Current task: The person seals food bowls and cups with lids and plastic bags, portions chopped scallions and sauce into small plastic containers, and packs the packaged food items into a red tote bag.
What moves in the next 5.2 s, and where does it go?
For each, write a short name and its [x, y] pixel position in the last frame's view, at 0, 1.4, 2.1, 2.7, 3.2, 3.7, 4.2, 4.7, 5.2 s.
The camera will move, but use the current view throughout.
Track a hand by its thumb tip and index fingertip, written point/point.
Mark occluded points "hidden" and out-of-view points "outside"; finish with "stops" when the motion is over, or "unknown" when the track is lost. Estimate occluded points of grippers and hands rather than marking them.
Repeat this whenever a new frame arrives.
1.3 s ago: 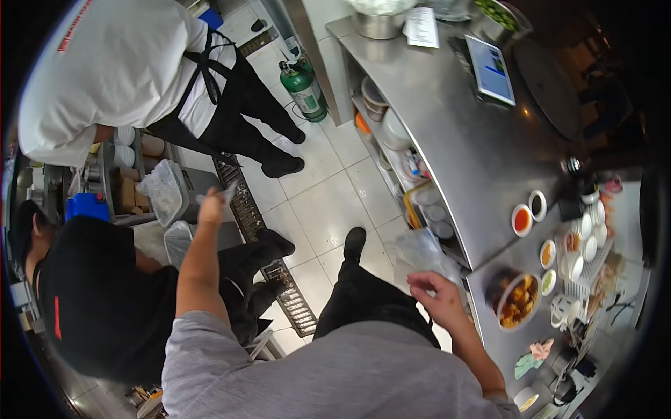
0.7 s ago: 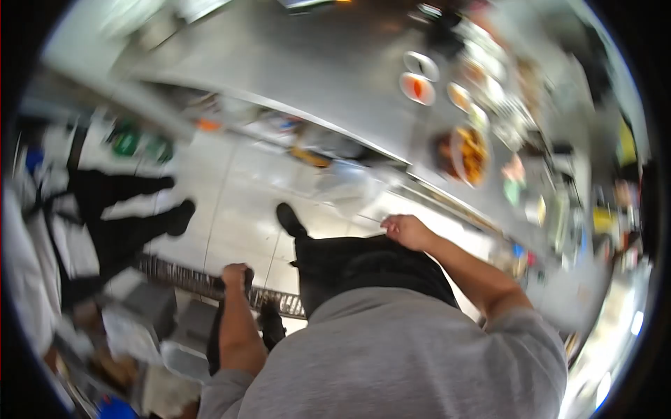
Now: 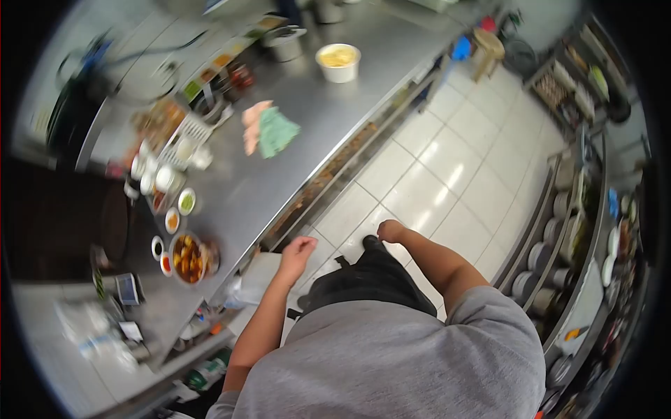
white basket of large lids with a red bag: hidden hidden [347, 192] [356, 194] [363, 195] [362, 191] stops
left hand: [311, 240]/[311, 239] [368, 165]/[362, 155] [379, 218]/[372, 210] [359, 202]/[355, 192] [339, 190]/[330, 176] [329, 185]/[325, 177] [307, 203]/[306, 189] [333, 194]/[321, 176] [334, 194]/[322, 174]
right hand: [380, 239]/[381, 234] [401, 143]/[404, 145] [386, 191]/[383, 194] [398, 205]/[399, 208] [407, 207]/[408, 209] stops

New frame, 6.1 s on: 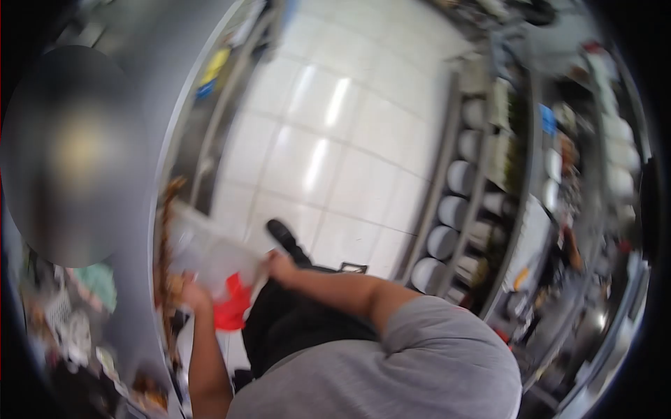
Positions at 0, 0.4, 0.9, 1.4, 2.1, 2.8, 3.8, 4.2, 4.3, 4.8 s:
clear round plastic lid: hidden hidden [157, 359] [145, 407] [145, 402] [137, 395] stops
white basket of large lids with a red bag: [213, 262] [172, 261] hidden hidden hidden hidden hidden hidden hidden hidden
strip of clear tape: hidden hidden hidden hidden hidden hidden [84, 396] outside outside outside
left hand: [191, 277]/[188, 270] [181, 326]/[178, 319] [156, 392]/[146, 390] outside [142, 411]/[131, 413] [81, 386]/[85, 380] [83, 401]/[83, 393] outside outside outside
right hand: [261, 261]/[265, 256] [195, 243]/[193, 227] [152, 350]/[141, 339] [126, 401]/[122, 396] [137, 397]/[119, 392] [111, 404]/[99, 400] [113, 405]/[107, 401] [96, 392]/[97, 389] [90, 386]/[93, 382] [86, 393]/[86, 390]

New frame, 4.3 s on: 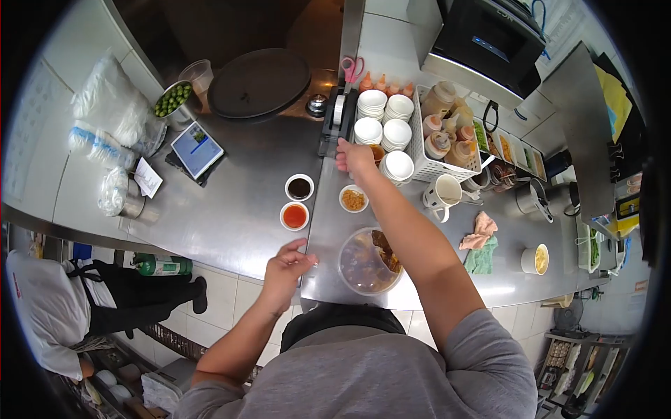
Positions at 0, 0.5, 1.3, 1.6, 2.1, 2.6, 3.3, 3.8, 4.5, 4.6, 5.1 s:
clear plastic tub of stew: [370, 262] [370, 262] [370, 262] [374, 264] [366, 270] [386, 264] [404, 259] [398, 261] stops
clear round plastic lid: [370, 261] [370, 261] [370, 261] [372, 262] [365, 268] [386, 262] [405, 258] [400, 260] stops
clear plastic bag: hidden hidden hidden hidden hidden hidden hidden [73, 128] [150, 184] [188, 245] [234, 262]
strip of clear tape: [303, 274] [303, 278] hidden hidden hidden [363, 246] hidden hidden hidden hidden hidden
strip of clear tape: [339, 142] [340, 149] [399, 254] [401, 254] [403, 250] [406, 247] hidden hidden hidden hidden hidden
left hand: [314, 254]/[315, 259] [308, 269]/[309, 272] [340, 261]/[339, 250] [345, 253]/[345, 256] [339, 259]/[345, 256] [368, 251]/[371, 245] [378, 242]/[371, 223] [79, 98]/[63, 105] [142, 200]/[155, 201] [184, 248]/[197, 247] [234, 276]/[241, 259]
right hand: [337, 141]/[337, 149] [347, 135]/[346, 135] [401, 246]/[402, 245] [405, 247]/[407, 247] [394, 249]/[388, 255] [413, 259]/[399, 254] [413, 252]/[425, 232] [372, 215]/[375, 204] [268, 150]/[258, 135] [203, 196]/[207, 179] [231, 292]/[252, 289]

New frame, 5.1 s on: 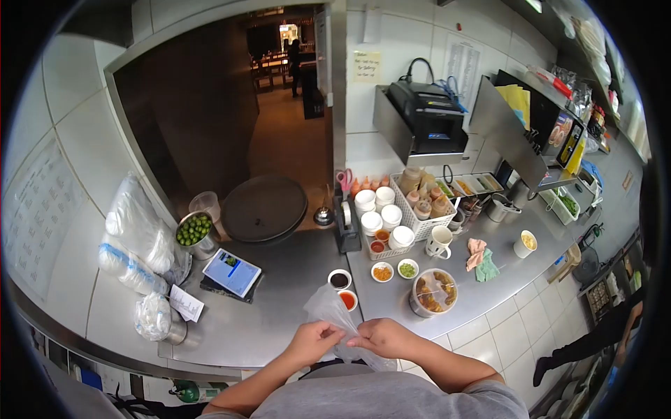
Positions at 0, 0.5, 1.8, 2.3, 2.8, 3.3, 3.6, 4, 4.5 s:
clear plastic tub of stew: [433, 294] [433, 294] [433, 294] [435, 292] [444, 306] [425, 313] [427, 312] [425, 313] [428, 318]
clear round plastic lid: [435, 291] [435, 291] [435, 291] [436, 290] [446, 304] [425, 311] stops
clear plastic bag: [341, 327] [419, 347] [425, 328] [390, 351] [417, 331] [425, 330] [425, 330] [425, 329] [434, 323]
left hand: [343, 339]/[339, 328] [412, 334]/[410, 321] [383, 348]/[393, 338] [367, 370]/[365, 342] [414, 325]/[409, 304] [404, 326]/[401, 326] [407, 327]/[405, 329] [414, 336]/[415, 335] [441, 339]/[442, 312]
right hand: [353, 343]/[364, 338] [427, 337]/[431, 332] [454, 305]/[457, 299] [449, 301]/[438, 300] [465, 315]/[449, 317] [447, 313]/[443, 312] [449, 305]/[445, 307] [443, 307]/[440, 309] [452, 303]/[449, 302]

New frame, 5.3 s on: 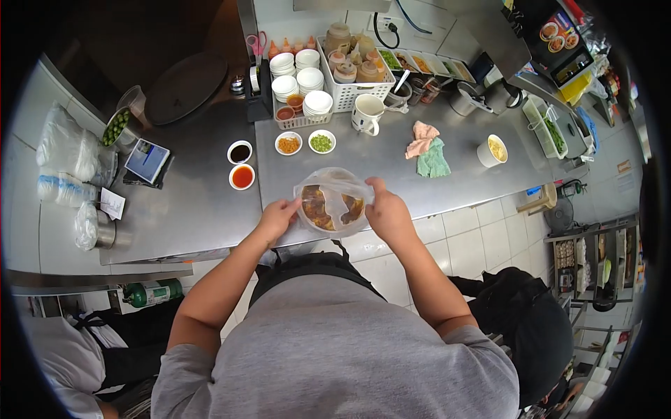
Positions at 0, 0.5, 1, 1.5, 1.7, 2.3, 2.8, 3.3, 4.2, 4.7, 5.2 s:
clear plastic tub of stew: [332, 206] [332, 206] [332, 206] [332, 206] [332, 206] [332, 206] [332, 206] [390, 160] [338, 195] stops
clear round plastic lid: [332, 204] [332, 204] [332, 204] [332, 204] [332, 204] [332, 204] [332, 204] [389, 156] [338, 193] stops
clear plastic bag: [332, 203] [328, 202] [334, 194] [339, 199] [323, 204] [324, 206] [330, 207] [384, 168] [332, 195] [342, 194] [339, 195]
left hand: [292, 195]/[289, 202] [287, 185]/[277, 192] [260, 152]/[260, 163] [344, 196]/[349, 183] [328, 221]/[319, 171] [345, 199]/[349, 182] [340, 203]/[339, 198] [377, 162]/[390, 154] [327, 185]/[320, 177] [345, 192]/[340, 195] [337, 185]/[337, 191]
right hand: [374, 197]/[373, 180] [378, 210]/[373, 190] [413, 183]/[407, 166] [334, 203]/[334, 185] [328, 198]/[321, 188] [325, 220]/[322, 184] [360, 193]/[348, 184] [379, 225]/[377, 242] [334, 199]/[332, 190] [347, 190]/[347, 192] [341, 187]/[344, 186]

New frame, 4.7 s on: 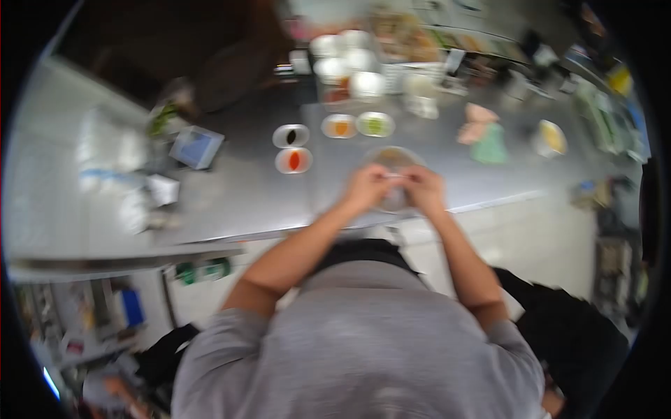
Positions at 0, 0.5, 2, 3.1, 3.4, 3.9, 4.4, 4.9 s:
white basket of small clear cups and lids: hidden hidden hidden hidden [526, 198] [520, 223] stops
clear plastic bag: [394, 180] [391, 181] [392, 179] [481, 178] [481, 178] hidden hidden hidden
left hand: [398, 177]/[392, 180] [389, 170]/[389, 177] [390, 171]/[388, 177] [442, 182]/[435, 148] [501, 195]/[509, 177] [521, 229]/[523, 228] [524, 207]/[525, 204] [520, 203]/[524, 185]
right hand: [399, 176]/[400, 177] [393, 172]/[396, 171] [391, 181]/[395, 172] [521, 179]/[516, 180] [526, 201]/[526, 202] [524, 255]/[523, 257] stops

